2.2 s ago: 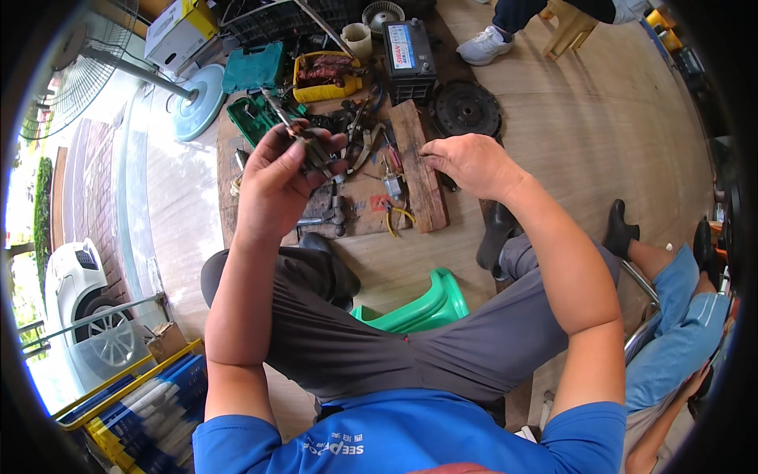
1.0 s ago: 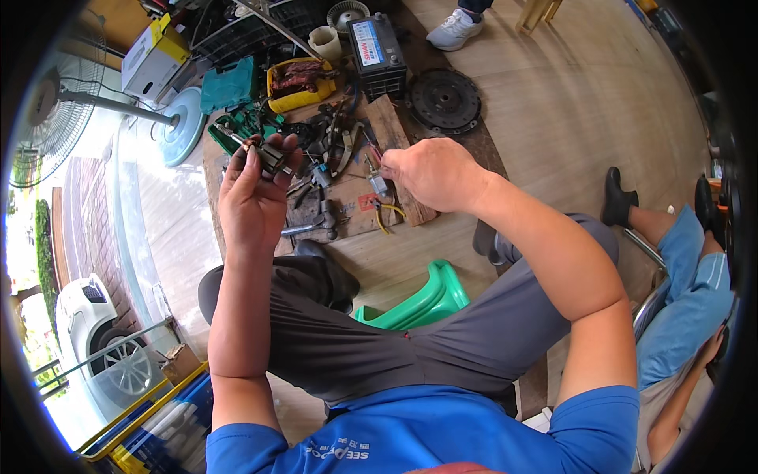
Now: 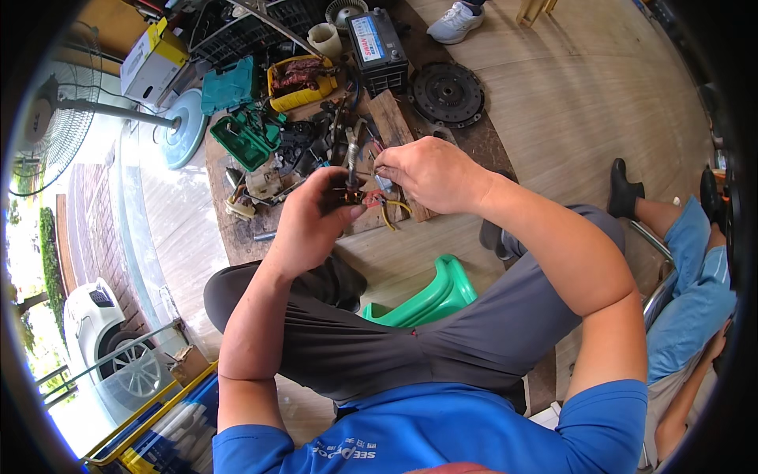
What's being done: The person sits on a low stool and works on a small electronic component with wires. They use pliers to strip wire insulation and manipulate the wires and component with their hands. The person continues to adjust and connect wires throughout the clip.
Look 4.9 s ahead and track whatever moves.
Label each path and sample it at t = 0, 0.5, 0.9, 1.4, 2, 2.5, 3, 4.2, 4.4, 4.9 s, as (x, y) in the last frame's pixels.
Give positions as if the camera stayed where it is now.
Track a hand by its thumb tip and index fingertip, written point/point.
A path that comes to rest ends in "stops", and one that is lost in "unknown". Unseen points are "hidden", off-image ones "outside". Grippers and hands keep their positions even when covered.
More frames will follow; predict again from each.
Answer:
small motor armature with metal shaft: (352, 187) (280, 159) (351, 191) (305, 167) (317, 174) (346, 190) (351, 200) (326, 172) (333, 179) (308, 159)
thin copper wire: hidden hidden hidden (353, 175) hidden hidden hidden hidden hidden (369, 179)
left hand: (356, 208)/(350, 174) (271, 159)/(277, 141) (352, 199)/(352, 170) (318, 178)/(307, 162) (322, 183)/(321, 161) (355, 211)/(348, 181) (357, 221)/(354, 188) (311, 172)/(321, 143) (329, 186)/(331, 150) (306, 160)/(305, 147)
right hand: (387, 175)/(386, 171) (397, 173)/(393, 157) (370, 212)/(366, 209) (375, 199)/(377, 197) (376, 214)/(365, 177) (381, 177)/(379, 174) (393, 164)/(384, 158) (370, 212)/(355, 180) (372, 187)/(369, 190) (395, 180)/(393, 176)

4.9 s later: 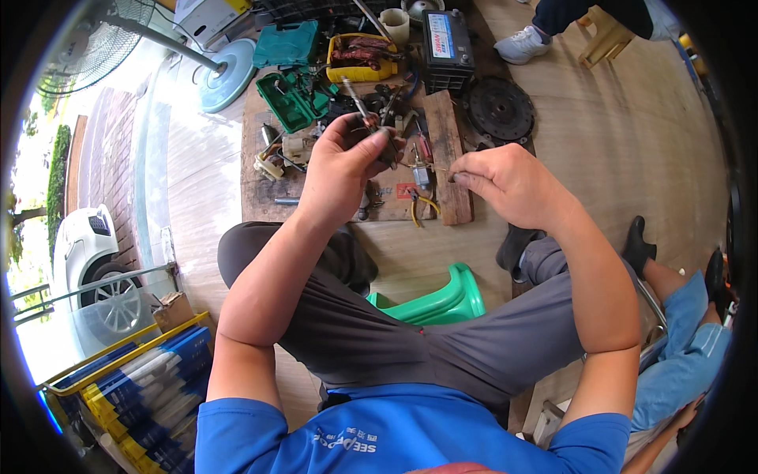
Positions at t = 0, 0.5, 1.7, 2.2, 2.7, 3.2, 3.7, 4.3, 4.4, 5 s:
small motor armature with metal shaft: (379, 133) (389, 137) (361, 121) (414, 159) (407, 150) (362, 121) (413, 160) (405, 150) (387, 130) (384, 131)
thin copper wire: (436, 169) hidden hidden hidden (433, 165) hidden hidden (439, 153) (433, 159) hidden
left hand: (378, 133)/(378, 120) (378, 129)/(394, 112) (346, 111)/(363, 99) (411, 169)/(417, 135) (410, 169)/(407, 133) (348, 113)/(363, 97) (414, 176)/(417, 136) (409, 166)/(403, 132) (394, 143)/(385, 119) (390, 138)/(382, 118)
right hand: (463, 178)/(458, 174) (487, 179)/(480, 137) (483, 145)/(487, 146) (432, 187)/(418, 155) (455, 169)/(446, 166) (482, 140)/(485, 139) (447, 221)/(434, 172) (461, 159)/(452, 155) (467, 163)/(458, 160) (484, 187)/(466, 157)

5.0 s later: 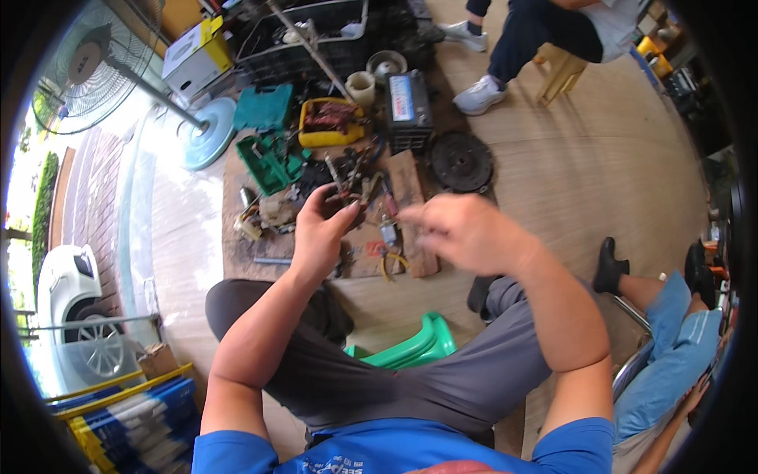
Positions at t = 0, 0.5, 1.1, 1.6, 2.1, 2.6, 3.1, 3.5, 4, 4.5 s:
small motor armature with metal shaft: (347, 199) (380, 224) (355, 207) (303, 192) (310, 197) (329, 193) (381, 217) (382, 222) (351, 199) (327, 189)
left hand: (353, 205)/(346, 188) (383, 240)/(378, 210) (362, 222)/(357, 200) (291, 191)/(295, 175) (304, 197)/(309, 180) (325, 191)/(327, 177) (385, 228)/(385, 204) (377, 230)/(384, 206) (361, 209)/(354, 193) (341, 201)/(335, 185)
right hand: (431, 242)/(415, 218) (397, 256)/(396, 201) (409, 266)/(415, 259) (479, 189)/(491, 184) (583, 151)/(592, 142) (619, 162)/(636, 149) (389, 232)/(391, 191) (398, 247)/(388, 236) (414, 240)/(414, 238) (461, 233)/(456, 193)

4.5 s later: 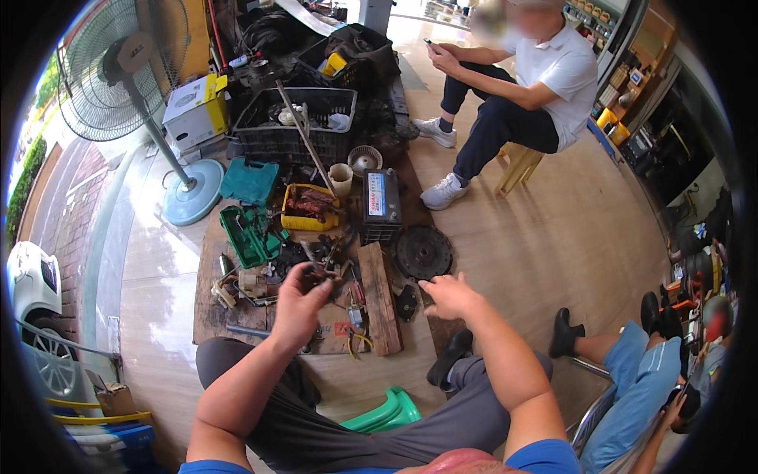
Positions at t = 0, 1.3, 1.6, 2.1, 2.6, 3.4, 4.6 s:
small motor armature with metal shaft: (319, 274) (321, 269) (348, 285) (355, 291) (349, 277) (365, 283) (374, 307)
left hand: (329, 285)/(325, 271) (320, 266)/(320, 258) (351, 290)/(349, 277) (355, 296)/(358, 275) (360, 290)/(356, 276) (366, 294)/(365, 275) (378, 318)/(375, 292)
right hand: (424, 315)/(421, 283) (425, 292)/(426, 283) (393, 331)/(388, 286) (387, 299)/(384, 299) (398, 284)/(386, 261) (365, 289)/(363, 259) (452, 308)/(445, 278)

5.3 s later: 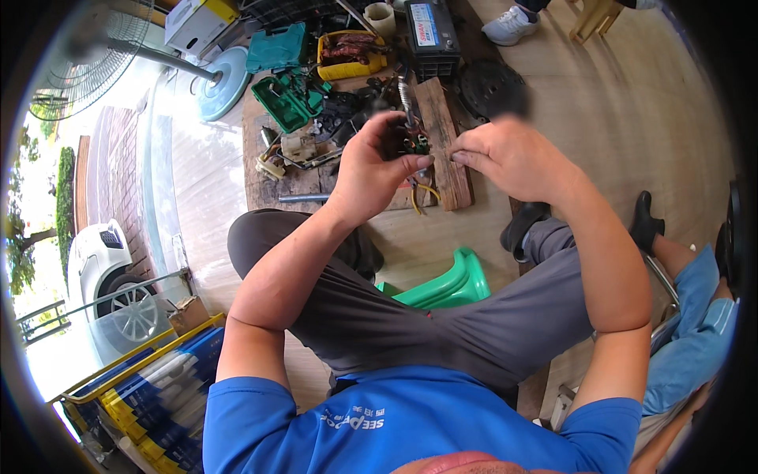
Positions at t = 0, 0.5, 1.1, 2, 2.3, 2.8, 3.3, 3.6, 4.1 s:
small motor armature with metal shaft: (415, 136) (377, 114) (396, 132) (381, 121) (397, 135) (380, 120) (348, 107) (379, 110) (410, 148)
left hand: (424, 159)/(413, 121) (380, 123)/(386, 97) (400, 147)/(397, 111) (381, 125)/(380, 99) (396, 153)/(397, 116) (393, 137)/(381, 108) (337, 107)/(341, 89) (377, 121)/(382, 99) (408, 160)/(406, 124)
right hand: (465, 159)/(461, 155) (485, 143)/(481, 127) (449, 138)/(446, 132) (476, 167)/(464, 98) (423, 159)/(406, 137) (440, 153)/(438, 145) (460, 140)/(465, 135) (480, 114)/(482, 114) (445, 156)/(429, 148)

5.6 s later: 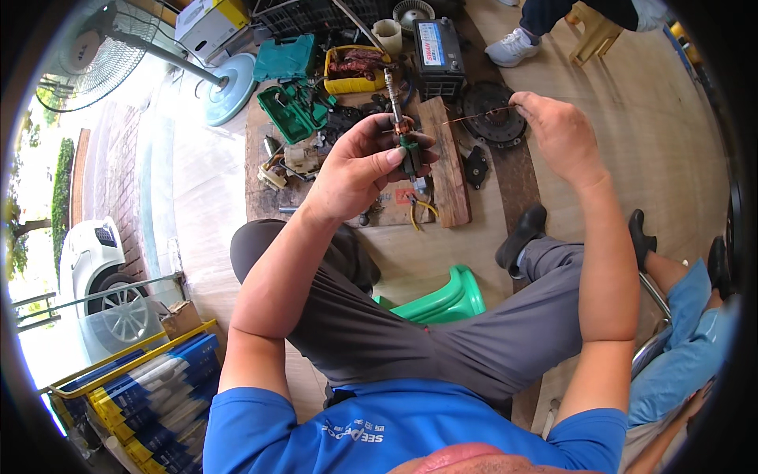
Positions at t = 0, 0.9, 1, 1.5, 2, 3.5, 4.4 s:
small motor armature with metal shaft: (406, 145) (419, 151) (421, 157) (415, 150) (408, 146) (406, 150) (378, 128)
left hand: (397, 149)/(406, 118) (422, 165)/(418, 140) (426, 169)/(421, 144) (423, 166)/(414, 143) (416, 159)/(400, 133) (416, 165)/(400, 144) (384, 135)/(382, 129)
right hand: (525, 108)/(519, 98) (455, 160)/(447, 127) (438, 166)/(430, 150) (434, 157)/(434, 155) (425, 151)/(424, 148) (428, 157)/(425, 152) (543, 75)/(530, 60)

